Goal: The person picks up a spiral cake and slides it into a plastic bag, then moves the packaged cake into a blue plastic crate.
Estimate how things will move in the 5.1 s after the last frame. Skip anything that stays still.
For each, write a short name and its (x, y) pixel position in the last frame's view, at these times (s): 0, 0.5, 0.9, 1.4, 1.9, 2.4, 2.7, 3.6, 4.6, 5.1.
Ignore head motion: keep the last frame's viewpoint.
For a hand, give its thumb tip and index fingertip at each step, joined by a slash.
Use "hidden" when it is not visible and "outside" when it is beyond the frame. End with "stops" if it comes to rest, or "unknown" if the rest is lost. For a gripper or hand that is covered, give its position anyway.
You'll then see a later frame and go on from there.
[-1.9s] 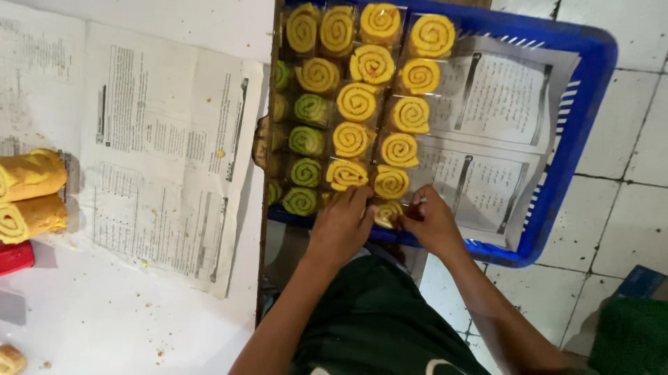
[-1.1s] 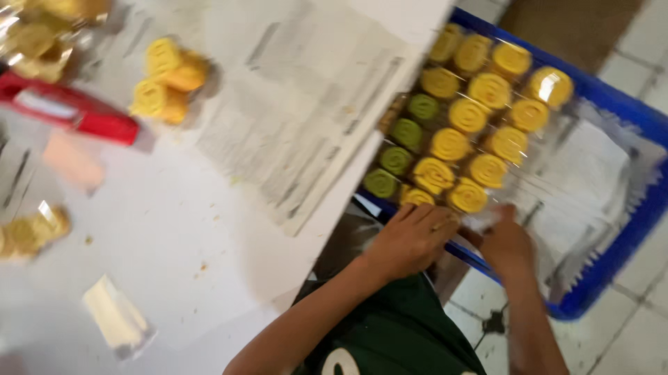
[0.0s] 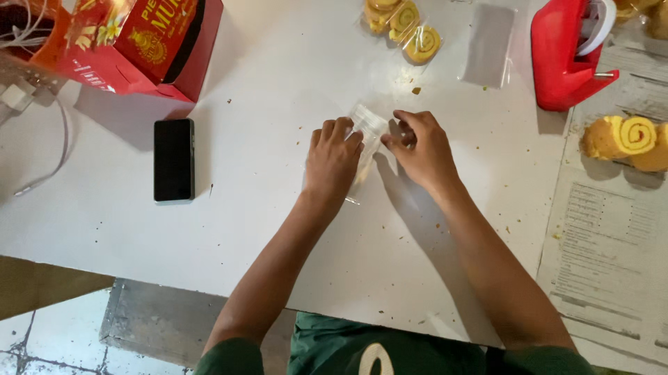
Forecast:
yellow spiral cake slice: (635, 135) (635, 135) (635, 135) (642, 139) (634, 133) (479, 162) (470, 163) (466, 165) stops
clear plastic wrapper: (360, 141) (414, 145) (471, 161) (492, 169) (499, 167) (464, 159) (461, 166) (469, 166) (471, 162) (469, 158)
left hand: (359, 147)/(357, 140) (410, 153)/(414, 152) (446, 166)/(457, 152) (464, 173)/(472, 158) (471, 167)/(478, 153) (448, 161)/(450, 141) (444, 164)/(446, 155) (447, 172)/(450, 155) (450, 152)/(455, 140) (450, 163)/(459, 154)
right hand: (385, 138)/(397, 116) (420, 142)/(420, 126) (503, 162)/(518, 141) (616, 145)/outside (607, 137)/(667, 119) (463, 173)/(497, 152) (463, 184)/(492, 156) (488, 182)/(497, 156) (491, 171)/(488, 146) (478, 171)/(500, 143)

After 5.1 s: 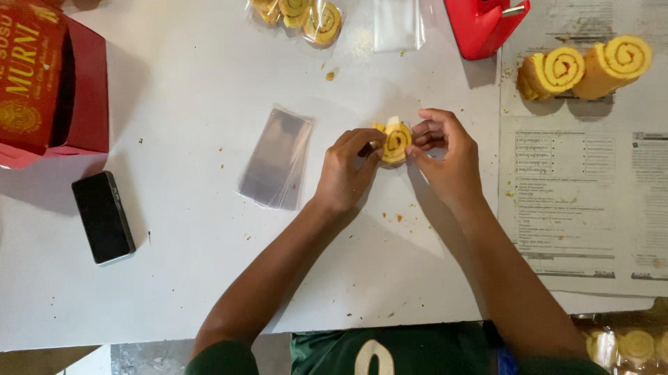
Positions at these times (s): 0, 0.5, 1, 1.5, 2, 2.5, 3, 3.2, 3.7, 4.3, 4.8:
left hand: (377, 149)/(382, 138) (379, 150)/(387, 140) (380, 148)/(387, 139) (379, 151)/(387, 139) (379, 154)/(388, 140) stops
right hand: (408, 149)/(422, 115) (403, 149)/(414, 119) (407, 142)/(414, 122) (406, 138)/(411, 126) (403, 139)/(409, 124) (405, 138)/(412, 121) (499, 66)/(500, 53) (534, 0)/outside outside/(514, 9) (503, 35)/(505, 36) (498, 35)/(507, 32)

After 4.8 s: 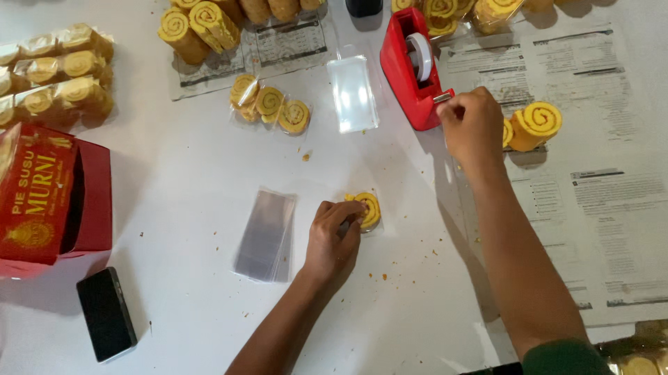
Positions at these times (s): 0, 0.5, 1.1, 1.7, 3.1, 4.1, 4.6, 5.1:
yellow spiral cake slice: (363, 210) (355, 212) (349, 211) (346, 212) (350, 214) (436, 281) outside outside
clear plastic wrapper: (364, 213) (357, 214) (350, 213) (347, 215) (351, 216) (436, 283) outside outside
left hand: (356, 220)/(365, 213) (355, 221)/(362, 211) (356, 221)/(362, 211) (355, 220)/(360, 210) (357, 222)/(363, 213) (428, 270)/(414, 235) outside/(655, 374) outside
right hand: (441, 110)/(448, 107) (379, 206)/(374, 202) (378, 210)/(380, 180) (377, 209)/(381, 183) (379, 227)/(389, 188) (434, 269)/(439, 252) outside outside

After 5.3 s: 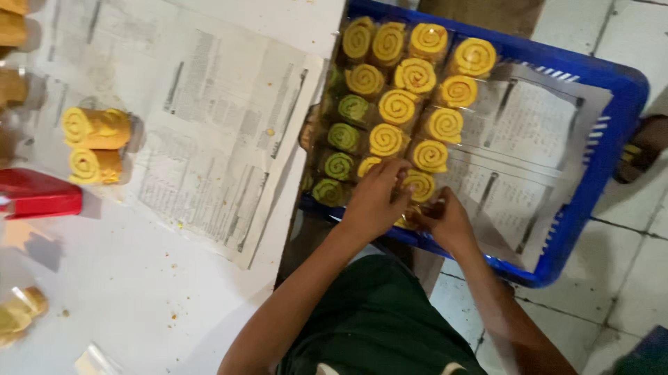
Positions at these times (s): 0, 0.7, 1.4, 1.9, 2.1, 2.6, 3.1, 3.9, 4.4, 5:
yellow spiral cake slice: (410, 217) (332, 281) hidden hidden hidden hidden hidden hidden hidden hidden
yellow spiral cake slice: (83, 165) (83, 165) (83, 165) (83, 165) (83, 165) (83, 165) (83, 165) (82, 173) (89, 169) (94, 282)
clear plastic wrapper: (410, 218) (333, 282) hidden hidden hidden hidden hidden hidden hidden hidden
clear plastic wrapper: hidden hidden (112, 369) (96, 369) (90, 362) (113, 304) (105, 304) (125, 295) (114, 298) (99, 306)
left hand: (410, 192)/(409, 167) (286, 289)/(287, 260) (126, 373)/outside outside/(106, 373) (105, 369)/(95, 364) (110, 328)/(85, 317) (92, 334)/(75, 329) (121, 318)/(116, 307) (101, 325)/(101, 311) (101, 330)/(88, 327)
right hand: (406, 213)/(427, 204) (419, 177)/(443, 183) outside/(84, 361) (77, 374)/(75, 343) (83, 353)/(82, 334) (118, 300)/(107, 276) (126, 283)/(93, 274) (94, 196)/(65, 163) (100, 187)/(60, 150) (107, 297)/(80, 268)

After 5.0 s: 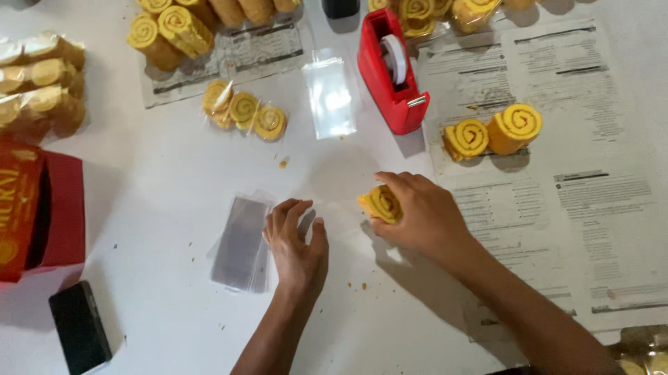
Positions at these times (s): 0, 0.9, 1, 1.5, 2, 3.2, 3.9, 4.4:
yellow spiral cake slice: (383, 203) (336, 219) (335, 219) (335, 219) (338, 217) stops
clear plastic wrapper: (339, 206) (330, 218) (333, 216) (336, 219) (339, 217) stops
left hand: (319, 223)/(313, 208) (309, 221)/(303, 209) (309, 221)/(304, 213) (310, 221)/(291, 203) (323, 224)/(309, 204) (335, 229)/(334, 207) stops
right hand: (375, 223)/(377, 176) (340, 243)/(347, 195) (359, 226)/(366, 189) (364, 222)/(365, 194) (359, 217)/(355, 193) (356, 217)/(347, 205) (358, 225)/(349, 202) (354, 225)/(348, 199)

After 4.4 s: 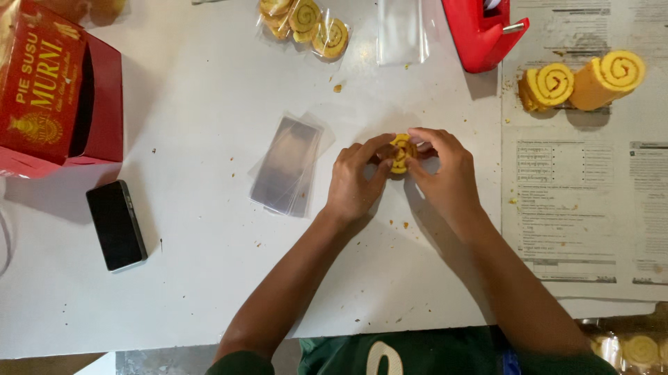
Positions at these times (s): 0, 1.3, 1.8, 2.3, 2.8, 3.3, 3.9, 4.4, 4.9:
left hand: (388, 162)/(393, 135) (391, 162)/(390, 131) (389, 162)/(389, 133) (386, 175)/(384, 123) (399, 175)/(394, 149) (401, 172)/(393, 150) (400, 151)/(399, 147) (394, 152)/(394, 150) (395, 153)/(395, 152)
right hand: (410, 161)/(411, 131) (410, 148)/(412, 135) (400, 167)/(408, 152) (404, 175)/(399, 154) (401, 180)/(406, 148) (399, 177)/(401, 144) (442, 149)/(434, 128) (512, 15)/(518, 20) (516, 10)/(516, 10)

